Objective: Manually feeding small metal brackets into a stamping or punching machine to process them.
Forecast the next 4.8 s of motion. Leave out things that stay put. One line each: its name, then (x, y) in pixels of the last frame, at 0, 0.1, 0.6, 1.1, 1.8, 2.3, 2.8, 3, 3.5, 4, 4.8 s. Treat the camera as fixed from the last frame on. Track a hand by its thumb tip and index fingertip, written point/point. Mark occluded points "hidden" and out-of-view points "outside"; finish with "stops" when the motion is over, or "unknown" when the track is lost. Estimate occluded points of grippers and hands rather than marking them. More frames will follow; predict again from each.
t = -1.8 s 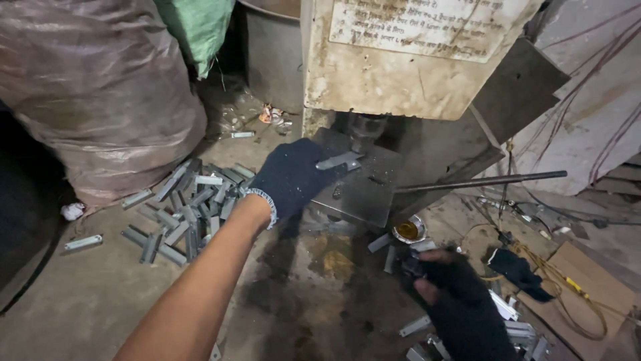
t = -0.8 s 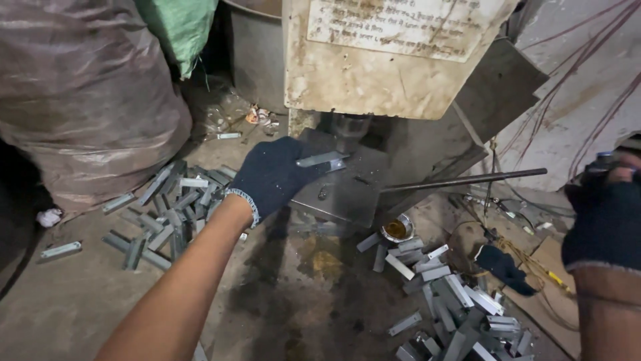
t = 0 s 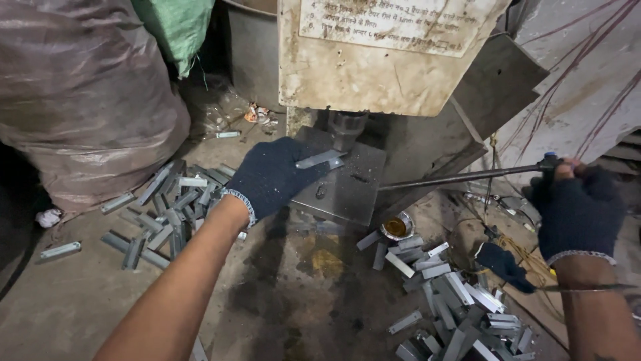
small black fitting with blue cap: (549, 164) (547, 163) (551, 162) (557, 165) (587, 170) (562, 164) (572, 160) (558, 157) (554, 159) stops
left hand: (322, 171)/(308, 154) (321, 173)/(307, 155) (322, 168)/(307, 161) (322, 171)/(309, 161) (324, 171)/(312, 164) (322, 173)/(315, 162) (327, 168)/(312, 161) (324, 172)/(319, 164) (323, 173)/(321, 160) (326, 171)/(318, 161) (324, 174)/(314, 161)
right hand: (567, 167)/(564, 164) (560, 169)/(557, 166) (554, 170)/(554, 162) (558, 174)/(561, 169) (578, 183)/(591, 172) (560, 171)/(573, 157) (575, 170)/(591, 153) (553, 166)/(562, 161) (555, 168)/(556, 153) (556, 169)/(560, 160) (559, 163)/(551, 157)

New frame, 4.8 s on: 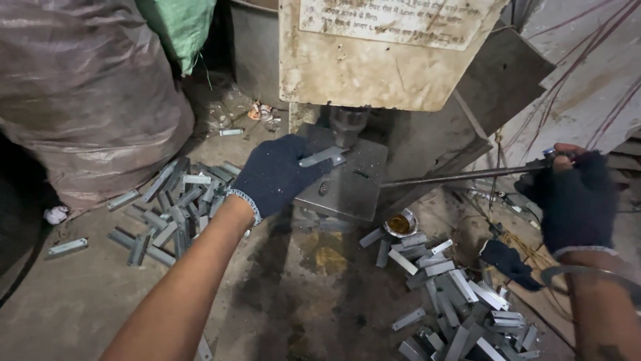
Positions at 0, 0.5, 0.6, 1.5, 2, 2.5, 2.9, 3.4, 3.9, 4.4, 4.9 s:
small grey metal channel bracket: (322, 157) (322, 146) (324, 159) (320, 161) (320, 164) (326, 157) (326, 155) (326, 150) (323, 152) (321, 140) (324, 162)
long steel lever rod: (467, 175) (463, 175) (463, 178) (467, 174) (460, 171) (450, 193) (443, 202) (424, 212) (460, 174) (462, 175) (458, 183)
small black fitting with blue cap: (552, 157) (558, 157) (559, 159) (609, 153) hidden hidden hidden hidden (474, 141) (473, 148) (467, 158)
left hand: (323, 171)/(313, 158) (317, 153)/(312, 139) (329, 164)/(314, 154) (305, 167)/(311, 150) (315, 174)/(318, 159) (318, 170)/(315, 150) (318, 161)/(312, 144) (321, 158)/(313, 143) (322, 166)/(319, 141) (314, 148)/(312, 124) (334, 175)/(325, 154)
right hand: (559, 159)/(551, 153) (559, 160)/(556, 153) (559, 163)/(556, 156) (588, 151)/(582, 150) (490, 162)/(488, 141) (442, 207)/(455, 187) (440, 210)/(442, 197) (420, 221)/(421, 219) (468, 182)/(473, 168) (464, 186)/(465, 167) (457, 193)/(462, 174)

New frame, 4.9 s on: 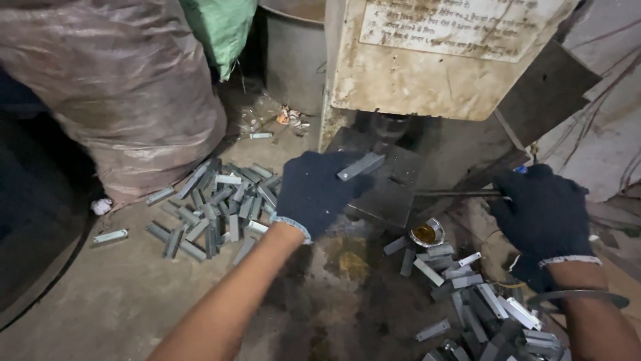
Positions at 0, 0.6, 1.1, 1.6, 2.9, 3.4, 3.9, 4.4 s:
small grey metal channel bracket: (361, 166) (353, 148) (351, 153) (341, 167) (362, 161) (364, 157) (358, 155) (369, 169)
long steel lever rod: (496, 194) (495, 192) (498, 185) (506, 181) (484, 212) (463, 224) (480, 209) (513, 200)
small black fitting with blue cap: (520, 170) (521, 169) (567, 176) hidden (332, 339) stops
left hand: (371, 181)/(361, 159) (350, 156)/(343, 136) (350, 162)/(341, 141) (337, 168)/(330, 138) (365, 171)/(355, 149) (367, 166)/(354, 144) (366, 162)/(362, 135) (370, 178)/(363, 151)
right hand: (494, 204)/(499, 184) (494, 206)/(500, 186) (528, 191)/(521, 179) (412, 280)/(397, 283) (474, 233)/(506, 213) (446, 248)/(476, 237) (483, 231)/(492, 214) (534, 219)/(548, 194)

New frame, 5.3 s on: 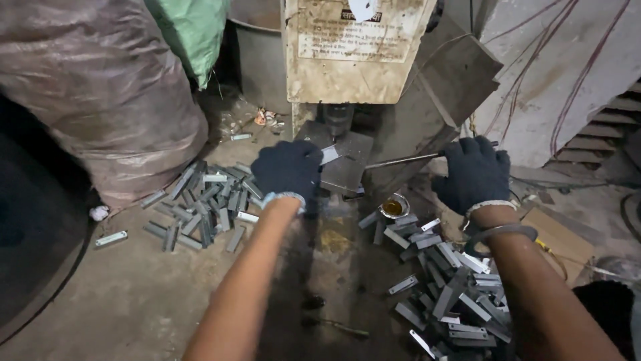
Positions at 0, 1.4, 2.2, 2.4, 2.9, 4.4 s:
small grey metal channel bracket: (327, 154) (319, 140) (319, 144) (324, 149) (266, 310) (342, 177)
long steel lever rod: (433, 155) (406, 193) (438, 154) stops
small grey metal channel bracket: (403, 286) (403, 286) (403, 286) (404, 285) (408, 283) (385, 284)
left hand: (317, 155)/(314, 152) (305, 139)/(301, 126) (311, 147)/(302, 135) (317, 157)/(310, 146) (262, 281)/(257, 275) (343, 190)/(337, 170)
right hand: (435, 180)/(446, 154) (414, 208)/(418, 194) (412, 206)/(418, 188) (389, 258)/(394, 247) (385, 254)/(390, 244) (398, 192)/(395, 190)

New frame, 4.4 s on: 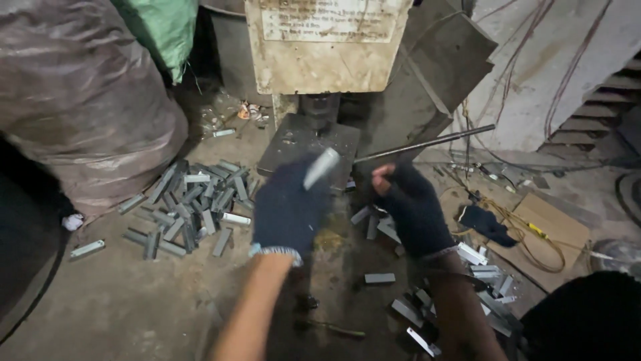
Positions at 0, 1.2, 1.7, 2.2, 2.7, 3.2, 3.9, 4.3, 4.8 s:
small grey metal channel bracket: (320, 168) (299, 137) (298, 137) (295, 140) (297, 141) (232, 136) (300, 145) (294, 142) (291, 139)
long steel lever rod: (425, 143) (402, 168) (392, 182) (404, 165) (414, 144) (416, 145) (406, 163) (400, 175) (385, 188)
left hand: (322, 182)/(314, 161) (297, 143)/(282, 124) (293, 144)/(284, 127) (290, 147)/(283, 127) (296, 152)/(287, 132) (243, 126)/(238, 108) (302, 152)/(287, 132) (295, 148)/(280, 135) (295, 144)/(280, 131)
right hand: (381, 182)/(378, 179) (394, 203)/(416, 157) (383, 218)/(399, 188) (402, 177)/(413, 170) (413, 158)/(420, 140) (412, 162)/(422, 146) (402, 179)/(415, 163) (390, 199)/(410, 181) (380, 211)/(394, 194)

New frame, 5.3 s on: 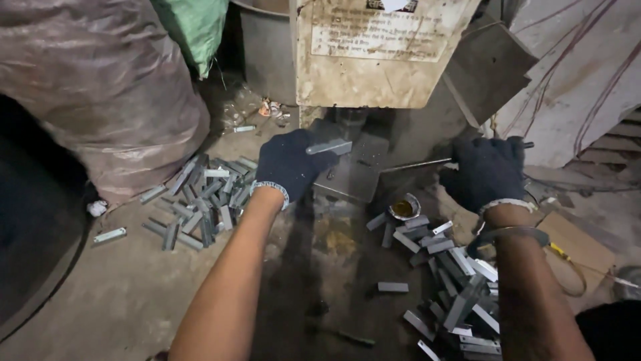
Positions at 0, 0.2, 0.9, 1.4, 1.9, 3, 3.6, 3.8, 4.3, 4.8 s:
small grey metal channel bracket: (330, 148) (327, 148) (340, 167) (335, 156) (328, 146) (323, 142) (309, 152) (250, 141) (222, 140) (337, 155)
long steel lever rod: (454, 159) (451, 160) (450, 160) (432, 182) (427, 182) (451, 158) (451, 158) (452, 161) (450, 163) (450, 167)
left hand: (334, 157)/(312, 149) (331, 156)/(314, 148) (345, 157)/(322, 162) (328, 162)/(323, 160) (322, 147)/(315, 132) (319, 147)/(307, 133) (304, 149)/(302, 136) (234, 142)/(241, 127) (219, 140)/(227, 137) (336, 164)/(325, 156)
right hand: (442, 175)/(453, 161) (440, 177)/(452, 158) (433, 178)/(448, 159) (420, 200)/(435, 180) (408, 208)/(432, 180) (433, 178)/(448, 166) (429, 177)/(441, 165) (429, 178)/(442, 167) (425, 180)/(442, 165) (426, 184)/(440, 171)

